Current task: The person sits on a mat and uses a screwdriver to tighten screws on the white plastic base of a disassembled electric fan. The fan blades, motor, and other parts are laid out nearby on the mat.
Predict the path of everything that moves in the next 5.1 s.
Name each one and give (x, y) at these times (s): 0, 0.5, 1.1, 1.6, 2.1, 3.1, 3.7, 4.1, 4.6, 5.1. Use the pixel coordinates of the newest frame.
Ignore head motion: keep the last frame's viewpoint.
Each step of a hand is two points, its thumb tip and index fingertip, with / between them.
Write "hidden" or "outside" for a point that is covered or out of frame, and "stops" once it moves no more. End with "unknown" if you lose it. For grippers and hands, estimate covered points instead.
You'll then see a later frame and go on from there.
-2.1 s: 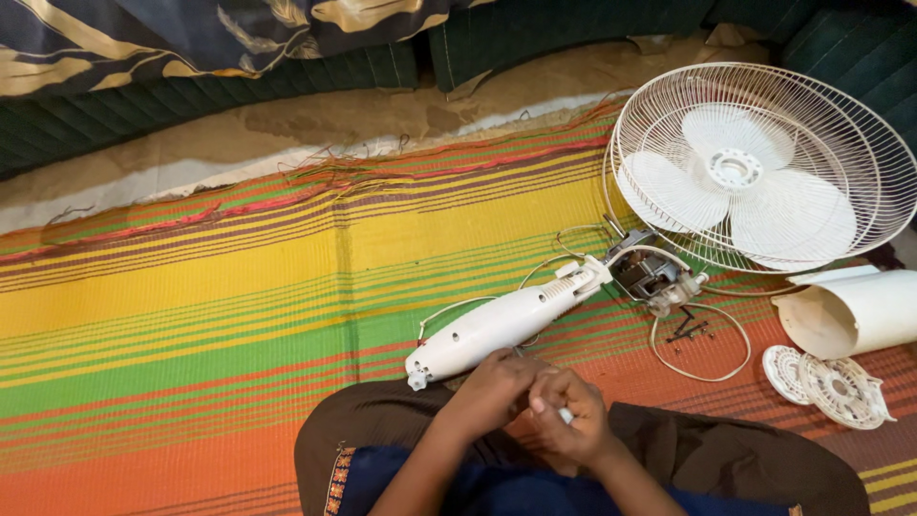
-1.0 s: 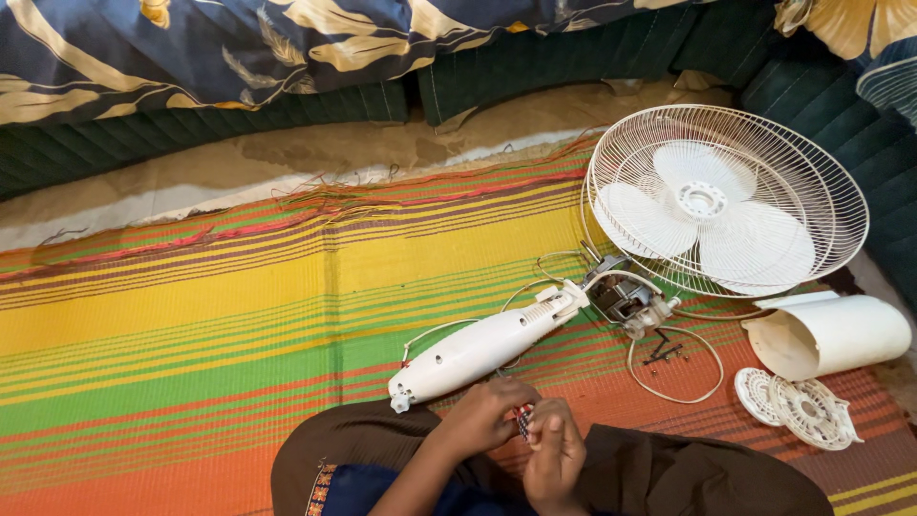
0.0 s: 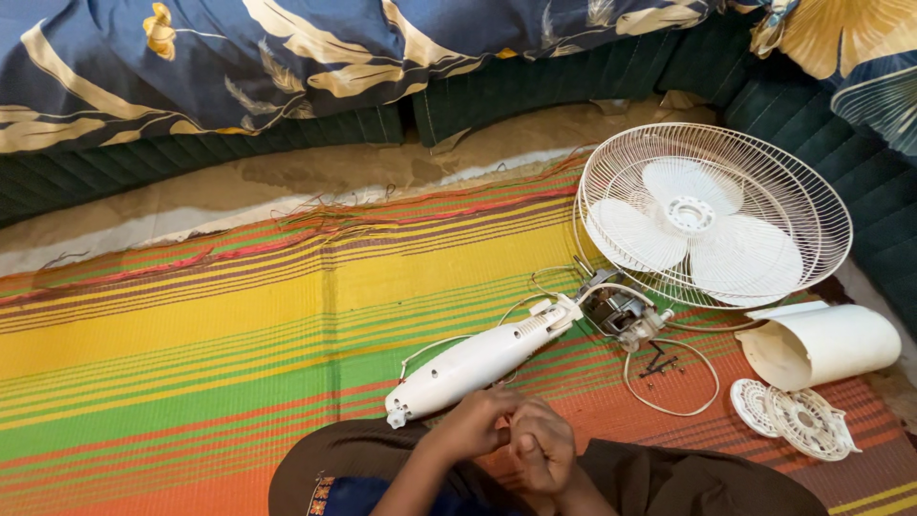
screwdriver with stars-and-stripes handle: (517, 420) (524, 424) (530, 423) (520, 447) (529, 421) (529, 438) (574, 460) (642, 469) (626, 399) (655, 377)
white plastic fan base column: (480, 360) (480, 360) (480, 360) (480, 360) (480, 360) (493, 349) (497, 355) (497, 356) (494, 361) (497, 349)
left hand: (515, 431)/(532, 410) (521, 431)/(534, 410) (512, 426)/(525, 406) (501, 430)/(519, 417) (507, 424)/(527, 405) (475, 395)/(458, 331) (480, 400)/(460, 333) (478, 395)/(458, 333) (472, 402)/(453, 341) (480, 398)/(453, 340)
right hand: (523, 433)/(518, 447) (538, 409)/(524, 424) (509, 418)/(522, 420) (485, 438)/(510, 438) (508, 421)/(530, 405) (515, 478)/(523, 444) (542, 474)/(541, 448) (616, 493)/(604, 458) (615, 413)/(616, 404) (518, 328)/(529, 307)

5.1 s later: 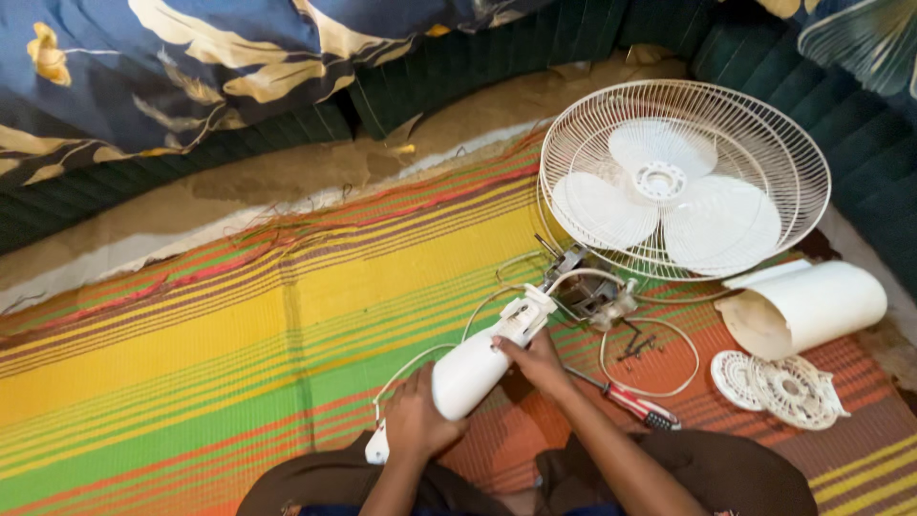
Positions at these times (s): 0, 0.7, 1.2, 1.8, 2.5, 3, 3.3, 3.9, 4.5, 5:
screwdriver with stars-and-stripes handle: (626, 400) (626, 400) (559, 351) (566, 334) (558, 285) (555, 282) (526, 297) (488, 322) (478, 328) (472, 329)
white plastic fan base column: (467, 373) (457, 334) (438, 315) (429, 286) (434, 263) (434, 263) (434, 263) (439, 326) (456, 339) (457, 338)
metal fan motor with wires: (587, 291) (534, 235) (502, 217) (517, 233) stops
left hand: (460, 418)/(427, 358) (468, 381)/(436, 350) (454, 354)/(421, 329) (436, 348)/(404, 313) (531, 354)/(517, 367) (531, 376)/(514, 382) (545, 418)/(526, 426) (439, 398)/(407, 351) (460, 417)/(421, 370) (462, 419)/(422, 371)
right hand: (495, 338)/(506, 313) (467, 297)/(479, 273) (560, 384)/(566, 354) (590, 355)/(597, 332) (580, 305)/(599, 295) (579, 302)/(598, 286) (554, 320)/(569, 298) (521, 362)/(538, 335) (519, 381)/(526, 344) (510, 385)/(512, 353)

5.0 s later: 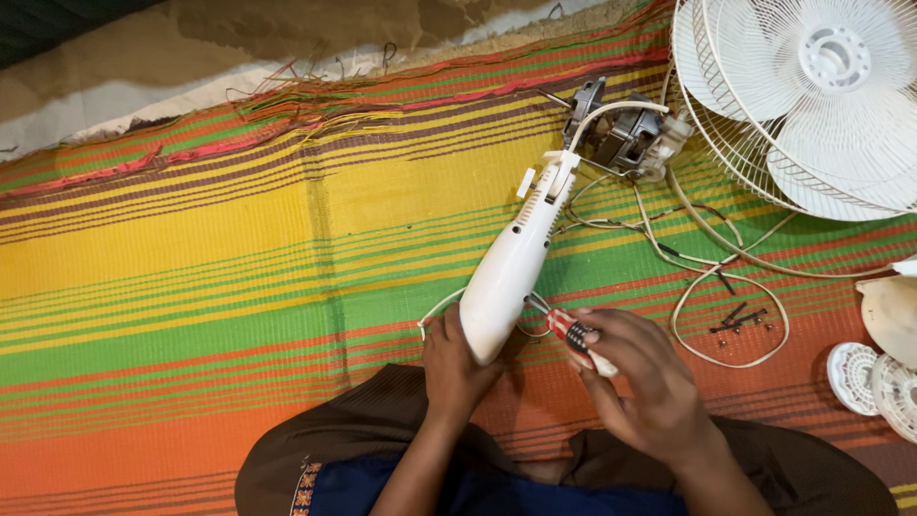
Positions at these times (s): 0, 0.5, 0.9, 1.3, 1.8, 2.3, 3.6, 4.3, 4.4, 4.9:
screwdriver with stars-and-stripes handle: (567, 330) (564, 333) (567, 333) (579, 329) (571, 340) (576, 338) (607, 358) (600, 377) (579, 386) (536, 389)
right hand: (576, 362)/(595, 333) (566, 369)/(574, 350) (573, 360)/(593, 347) (591, 354)/(619, 317) (626, 387)/(586, 357) (586, 358)/(617, 330) (614, 379)/(637, 354) (616, 399)/(652, 374) (595, 407)/(630, 389) (546, 408)/(564, 392)

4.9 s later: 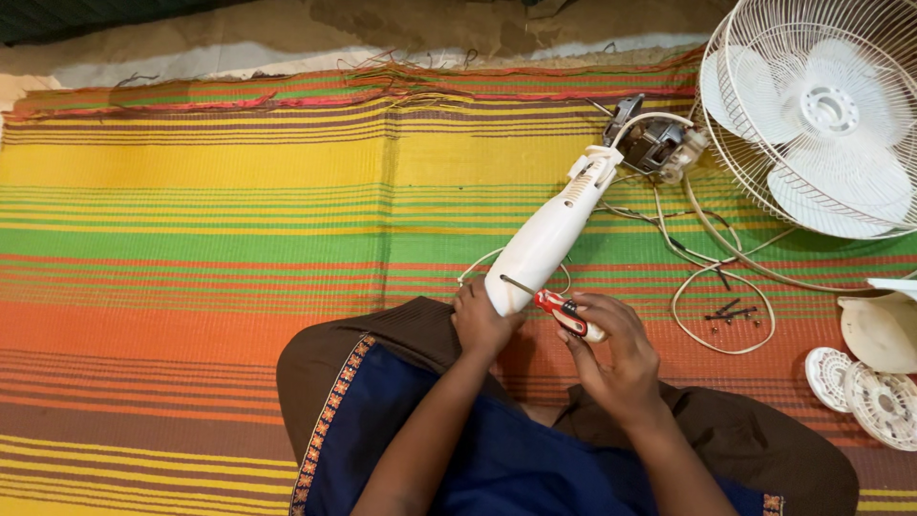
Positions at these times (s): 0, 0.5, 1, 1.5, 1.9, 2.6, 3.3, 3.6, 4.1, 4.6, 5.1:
screwdriver with stars-and-stripes handle: (557, 307) (553, 308) (564, 314) (559, 316) (565, 318) (567, 327) (569, 323) (569, 325) (570, 323) (572, 321) (568, 330)
right hand: (562, 330)/(583, 307) (567, 340)/(579, 321) (575, 336)/(602, 308) (589, 363)/(574, 333) (606, 369)/(583, 351) (584, 359)/(589, 327) (575, 364)/(586, 314) (588, 347)/(599, 322) (607, 376)/(587, 352) (591, 340)/(606, 308) (586, 372)/(586, 337)

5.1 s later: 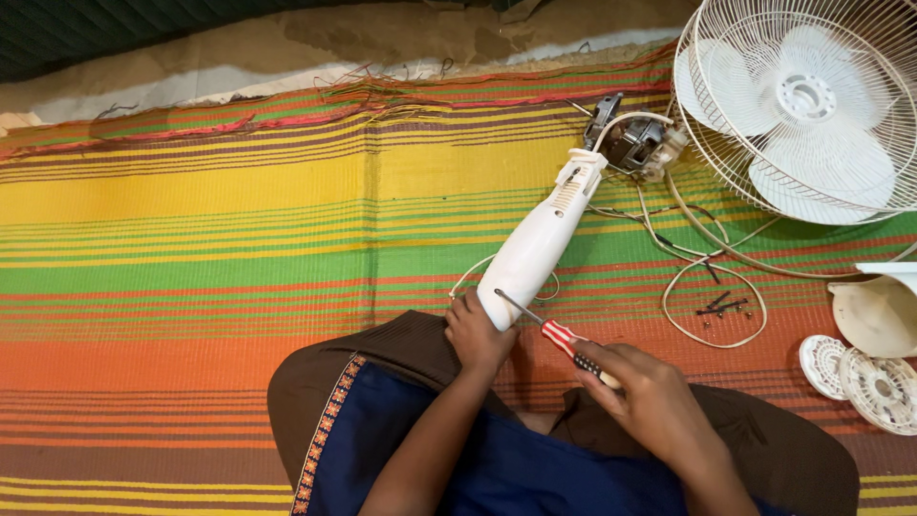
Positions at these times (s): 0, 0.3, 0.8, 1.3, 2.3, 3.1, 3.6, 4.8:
screwdriver with stars-and-stripes handle: (562, 337) (564, 330) (568, 329) (563, 330) (564, 339) (553, 361) (564, 345) (565, 341)
right hand: (582, 379)/(580, 343) (614, 383)/(597, 368) (592, 350)/(601, 316) (602, 378)/(581, 339) (602, 329)/(555, 333) (573, 402)/(548, 337) (581, 378)/(578, 337) (576, 363)/(582, 335)

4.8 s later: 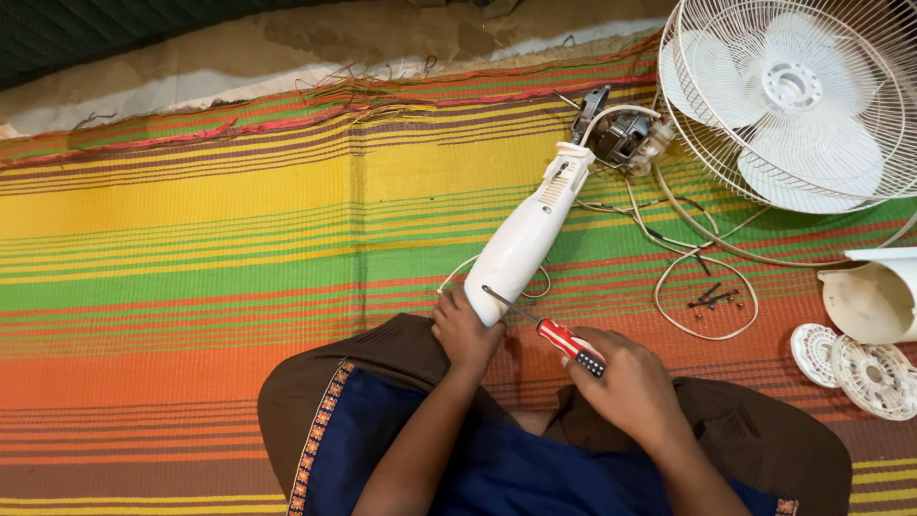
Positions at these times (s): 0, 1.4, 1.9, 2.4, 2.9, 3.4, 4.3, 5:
right hand: (569, 359)/(575, 330) (581, 366)/(558, 336) (572, 349)/(582, 311) (583, 358)/(570, 345) (601, 372)/(568, 339) (560, 375)/(568, 322) (591, 357)/(586, 332) (559, 369)/(570, 370)

